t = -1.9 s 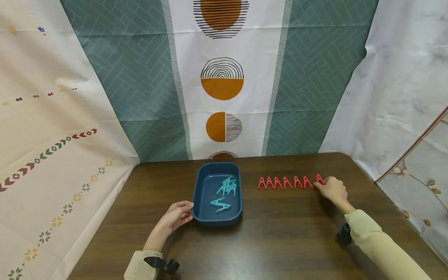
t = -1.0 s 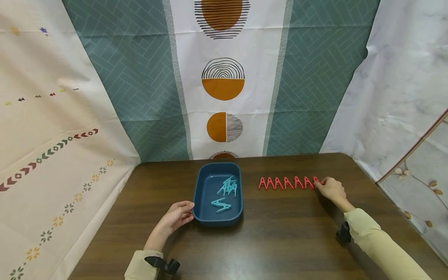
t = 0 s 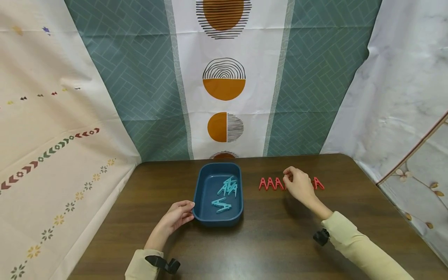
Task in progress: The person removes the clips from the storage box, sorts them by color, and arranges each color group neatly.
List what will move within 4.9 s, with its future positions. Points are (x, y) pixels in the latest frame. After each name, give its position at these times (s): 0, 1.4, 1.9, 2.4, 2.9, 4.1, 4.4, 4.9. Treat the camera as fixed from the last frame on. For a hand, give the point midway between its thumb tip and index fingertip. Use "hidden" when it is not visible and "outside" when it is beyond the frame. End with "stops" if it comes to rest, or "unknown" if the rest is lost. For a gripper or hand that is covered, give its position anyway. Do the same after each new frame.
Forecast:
teal clothespin: (218, 201) (218, 201) (218, 201) (218, 201) (217, 205) (223, 196) (229, 189) (240, 181)
right hand: (284, 176) (226, 195) (221, 199) (218, 202) (216, 204) (220, 197) (226, 192) (241, 181)

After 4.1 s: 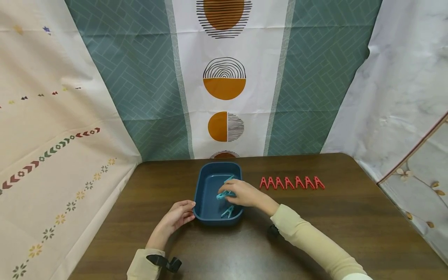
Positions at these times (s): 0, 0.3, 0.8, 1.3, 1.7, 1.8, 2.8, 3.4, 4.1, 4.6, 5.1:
teal clothespin: (223, 195) (229, 189) (240, 181) (266, 179) (269, 188) (269, 189) (263, 200) stops
teal clothespin: (228, 212) (228, 212) (228, 212) (228, 212) (228, 212) (228, 212) (228, 212) (228, 212) hidden hidden (220, 198)
right hand: (220, 197) (226, 191) (241, 181) (264, 181) (267, 190) (267, 192) (262, 193) (235, 191) (213, 211) (222, 213) (219, 200)

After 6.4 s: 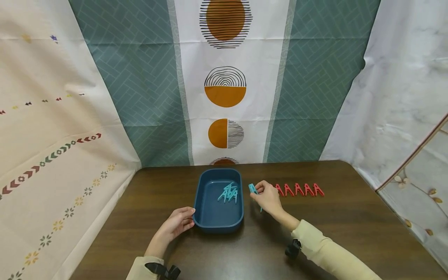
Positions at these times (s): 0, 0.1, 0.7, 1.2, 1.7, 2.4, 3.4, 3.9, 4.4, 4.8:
teal clothespin: (253, 189) (256, 190) (271, 197) (273, 202) stops
right hand: (252, 192) (255, 193) (270, 199) (271, 204) (271, 204) (272, 201) (236, 189) (227, 195) (226, 198) (224, 201)

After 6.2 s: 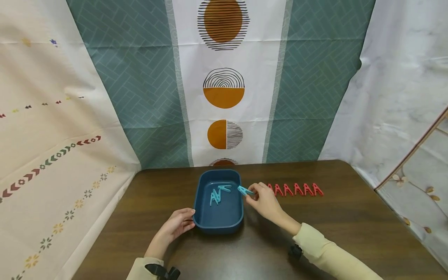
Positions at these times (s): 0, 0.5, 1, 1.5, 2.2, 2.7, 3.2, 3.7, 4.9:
teal clothespin: (245, 191) (268, 197) (282, 201) stops
right hand: (245, 196) (268, 202) (282, 207) (283, 208) (285, 200) (278, 198) (268, 200) (258, 197) (240, 192)

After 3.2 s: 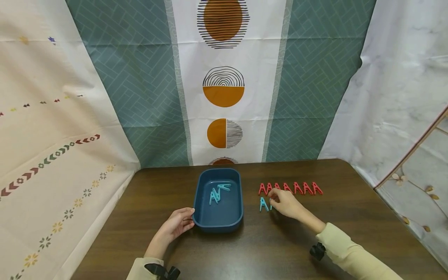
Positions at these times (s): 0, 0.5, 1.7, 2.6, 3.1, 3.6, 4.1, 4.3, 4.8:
right hand: (268, 199) (258, 196) (240, 192) (228, 187) (224, 187) (222, 188) (227, 188) stops

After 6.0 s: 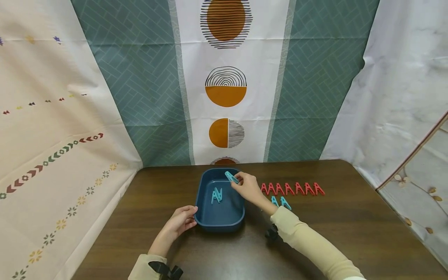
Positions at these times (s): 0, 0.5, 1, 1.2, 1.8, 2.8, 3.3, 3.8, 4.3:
teal clothespin: (232, 177) (239, 181) (247, 185) (252, 186) (264, 191) (276, 196) (285, 197) (294, 198) (296, 201)
right hand: (230, 181) (237, 185) (247, 189) (251, 191) (264, 195) (276, 200) (285, 201) (294, 203) (295, 207)

